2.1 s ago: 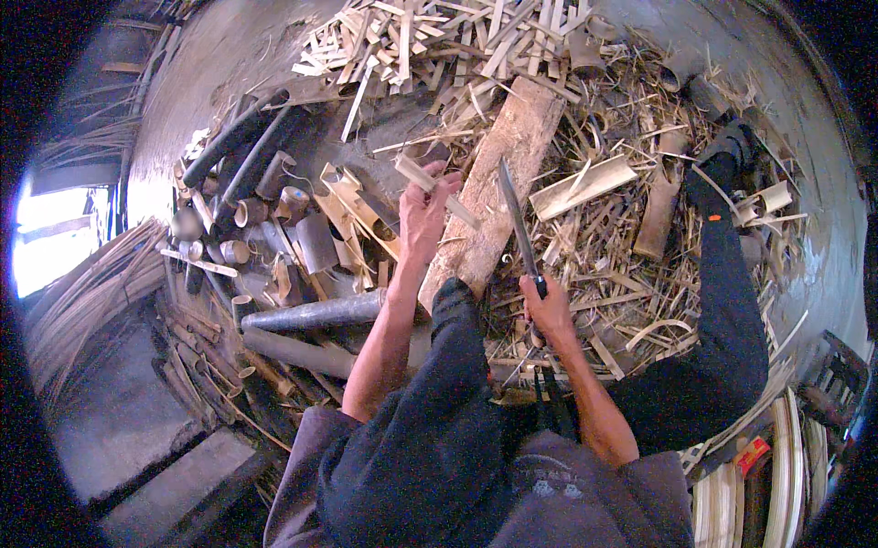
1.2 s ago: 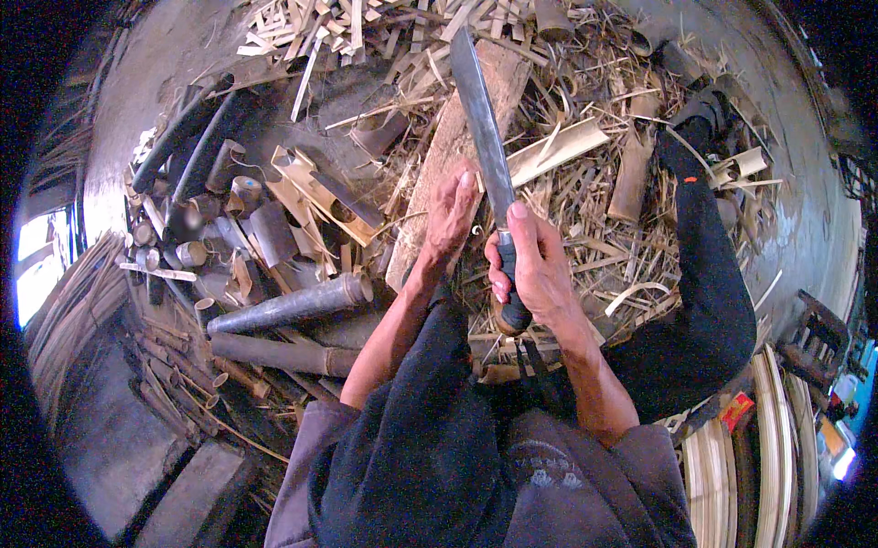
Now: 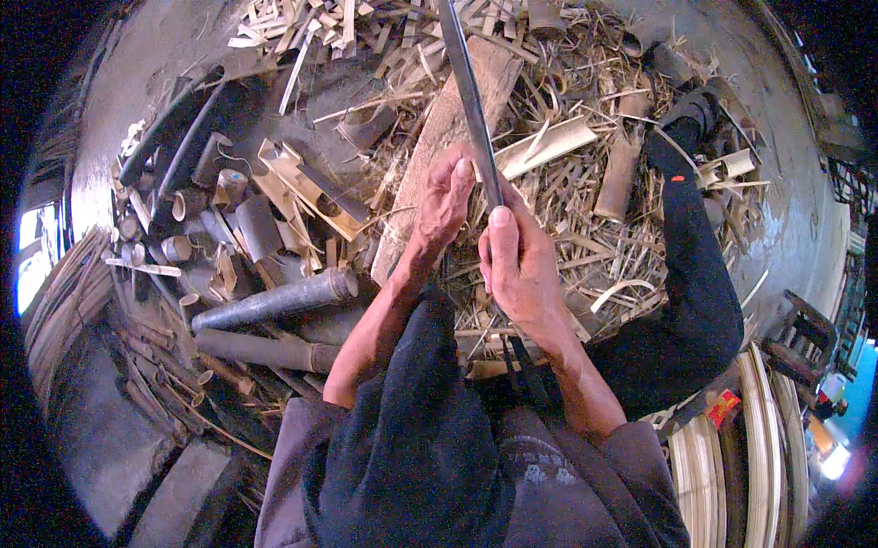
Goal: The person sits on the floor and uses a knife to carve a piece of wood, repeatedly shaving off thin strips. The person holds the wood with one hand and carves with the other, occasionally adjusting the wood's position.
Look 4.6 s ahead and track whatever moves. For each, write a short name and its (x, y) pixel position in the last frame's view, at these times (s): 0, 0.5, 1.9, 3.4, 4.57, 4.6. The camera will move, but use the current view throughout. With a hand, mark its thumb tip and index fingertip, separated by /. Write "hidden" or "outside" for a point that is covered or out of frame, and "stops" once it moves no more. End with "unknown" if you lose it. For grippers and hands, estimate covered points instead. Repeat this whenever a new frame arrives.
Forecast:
large knife with black handle: (479, 137) (490, 120) (482, 137) (421, 198) (464, 214) (462, 208)
thin pale bamboo strip: (473, 171) (483, 166) (479, 181) (431, 192) stops
left hand: (472, 161)/(477, 173) (472, 166)/(477, 183) (450, 184)/(459, 175) (418, 176)/(404, 202) (394, 169)/(383, 195) (387, 169)/(379, 195)
right hand: (492, 208)/(486, 178) (501, 211)/(496, 175) (487, 224)/(478, 207) (452, 243)/(442, 247) (466, 241)/(462, 258) (466, 242)/(461, 258)

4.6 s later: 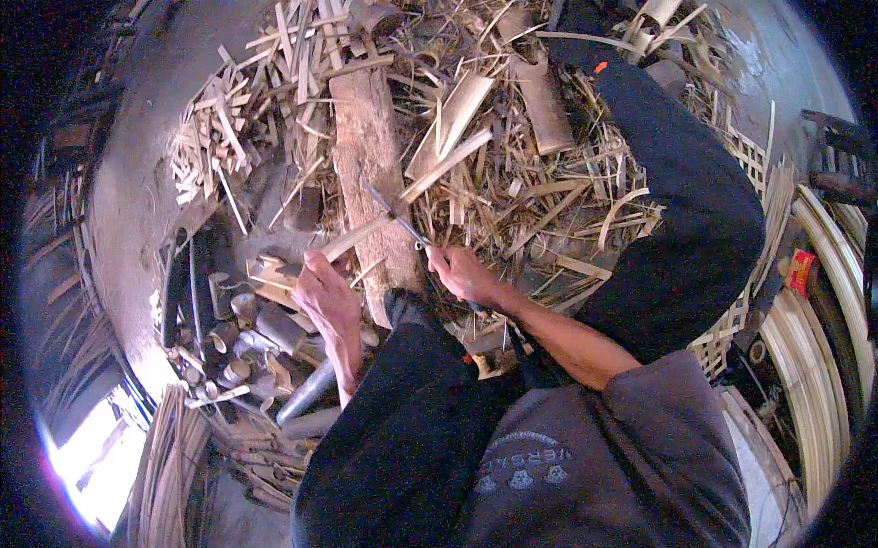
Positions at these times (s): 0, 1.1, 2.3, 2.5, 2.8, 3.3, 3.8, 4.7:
large knife with black handle: (407, 227) (408, 230) (435, 245) (435, 245) (435, 245) (435, 245) (435, 245) (440, 237)
thin pale bamboo strip: (354, 238) (348, 241) (365, 217) (385, 216) (398, 210) (282, 241) hidden hidden
wide curved bamboo slat with grey back: (450, 125) (450, 125) (450, 125) (450, 125) (450, 125) (450, 125) (456, 114) (407, 98)
left hand: (306, 251)/(322, 266) (304, 256)/(324, 273) (314, 295)/(346, 276) (343, 287)/(358, 275) (384, 252)/(384, 244) (280, 233)/(296, 233) (346, 169)/(352, 165) (404, 147)/(401, 145)
right hand: (427, 254)/(438, 267) (432, 262)/(442, 266) (396, 157)/(396, 143) (408, 154)/(404, 152) (404, 166)/(411, 174) (472, 252)/(485, 255) (424, 164)/(433, 166) (475, 281)/(478, 250)

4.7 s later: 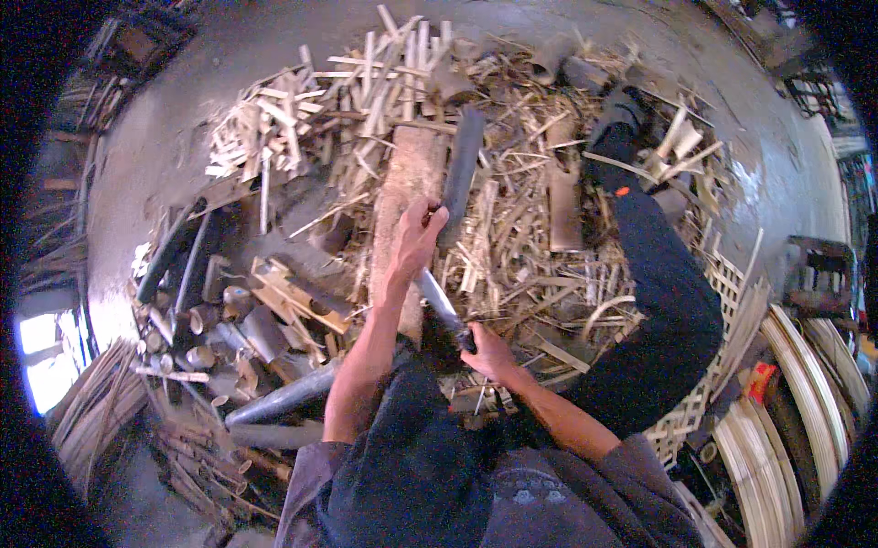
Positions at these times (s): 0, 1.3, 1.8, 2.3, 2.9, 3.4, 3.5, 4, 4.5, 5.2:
large knife with black handle: (440, 304) (377, 242) (366, 233) (360, 233) (446, 188) (422, 198) (398, 217) (425, 273) (446, 269) (375, 307)
wide curved bamboo slat with grey back: (461, 175) (370, 282) (364, 272) (373, 264) (425, 226) (413, 223) (405, 220) (402, 255) (495, 231) (495, 231)
narrow bamboo strip with dark skin: hidden hidden hidden hidden hidden hidden hidden (384, 267) (376, 249) (378, 264)
left hand: (441, 216)/(437, 214) (400, 268)/(395, 266) (400, 259)/(394, 243) (401, 274)/(381, 248) (428, 248)/(432, 242) (412, 248)/(395, 226) (400, 248)/(381, 230) (373, 264)/(366, 263) (390, 246)/(383, 238) (367, 308)/(380, 294)
right hand: (462, 351)/(470, 324) (408, 296)/(407, 289) (408, 304)/(420, 288) (404, 285)/(416, 275) (480, 258)/(484, 248) (459, 264)/(467, 256) (437, 277)/(446, 261) (446, 312)/(453, 307) (476, 309)/(486, 307) (435, 301)/(433, 281)

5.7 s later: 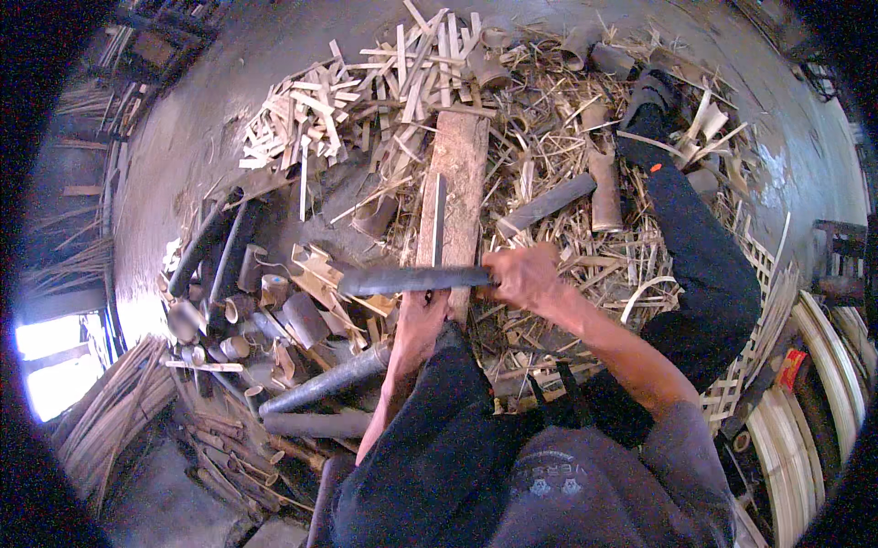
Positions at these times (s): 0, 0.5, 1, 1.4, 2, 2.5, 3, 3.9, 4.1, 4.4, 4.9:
large knife with black handle: (428, 278) (428, 240) (455, 223) (493, 183) (459, 228) (500, 188) (469, 212) (446, 212) (431, 269) (527, 159) (536, 172)
narrow bamboo strip with dark skin: (438, 233) (460, 297) (418, 230) (443, 256) (436, 256) (446, 261) (449, 270) (387, 222) (429, 230) (440, 267) (448, 279)
left hand: (446, 287)/(445, 283) (443, 303)/(467, 297) (418, 244)/(431, 242) (438, 294)/(450, 283) (445, 278)/(454, 284) (444, 321)/(448, 307) (448, 303)/(449, 301) (442, 258)/(433, 236) (438, 273)/(443, 273) (439, 316)/(448, 297) (447, 317)/(453, 297)
right hand: (495, 273)/(501, 257) (489, 243)/(494, 224) (493, 256)/(501, 247) (517, 227)/(529, 224) (516, 255)/(523, 241) (523, 222)/(532, 217) (508, 241)/(517, 233) (487, 255)/(496, 245) (492, 279)/(496, 259) (537, 211)/(547, 210) (572, 205)/(582, 201)

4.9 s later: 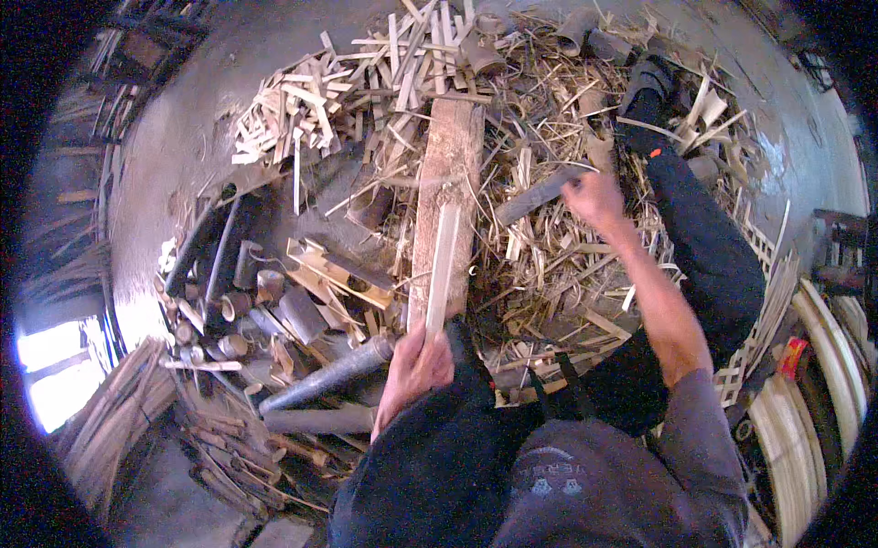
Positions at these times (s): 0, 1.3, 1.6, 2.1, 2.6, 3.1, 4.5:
large knife with black handle: (528, 159) (490, 216) (475, 222) (454, 223) (458, 224) (457, 225) (421, 215)
narrow bamboo strip with dark skin: (442, 271) (428, 228) (424, 224) (455, 239) (457, 237) (459, 236) (446, 267)
left hand: (443, 311)/(448, 290) (420, 218)/(411, 200) (437, 226)/(431, 208) (462, 247)/(455, 237) (465, 249)/(458, 232) (466, 246)/(460, 229) (439, 255)/(437, 237)
right hand: (566, 191)/(577, 188) (502, 273)/(500, 235) (490, 267)/(486, 237) (483, 245)/(482, 291) (485, 251)/(485, 288) (481, 251)/(482, 293) (459, 276)/(454, 246)

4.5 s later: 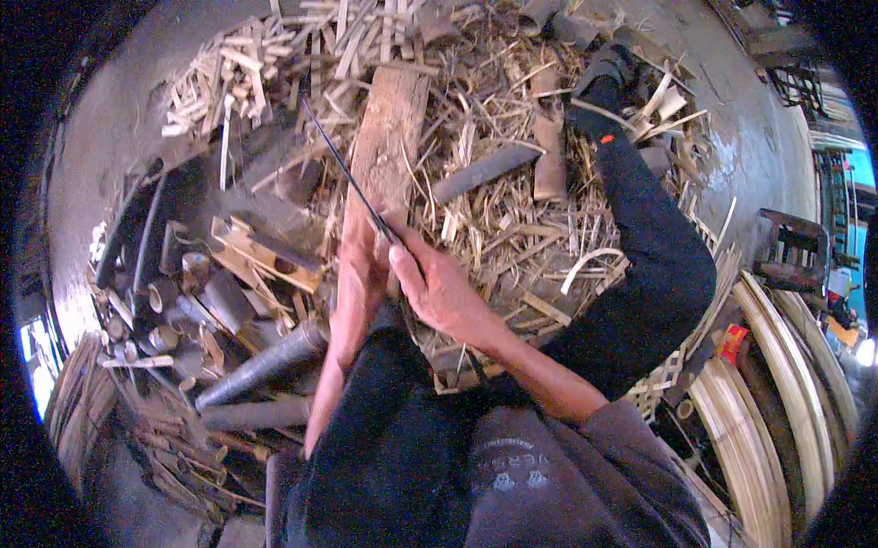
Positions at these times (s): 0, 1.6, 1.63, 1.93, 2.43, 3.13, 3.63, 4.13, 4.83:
large knife with black handle: (357, 189) (412, 250) (408, 248) (414, 243) (402, 201) (403, 199) (402, 199) (388, 178) (374, 177)
narrow bamboo strip with dark skin: (380, 247) (352, 238) (353, 244) (345, 226) (387, 214) (401, 210) (402, 210) (406, 208) (395, 216)
left hand: (374, 233)/(372, 213) (295, 253)/(315, 260) (296, 256)/(314, 261) (311, 223)/(315, 198) (399, 216)/(391, 209) (410, 227)/(406, 205) (411, 229)/(409, 205) (413, 221)/(409, 206) (407, 243)/(370, 205)
right hand: (397, 258)/(391, 224) (421, 284)/(429, 297) (425, 282)/(433, 297) (432, 265)/(429, 262) (426, 228)/(428, 265) (431, 231)/(430, 263) (426, 232)/(421, 263) (421, 241)/(416, 213) (415, 249)/(411, 231)

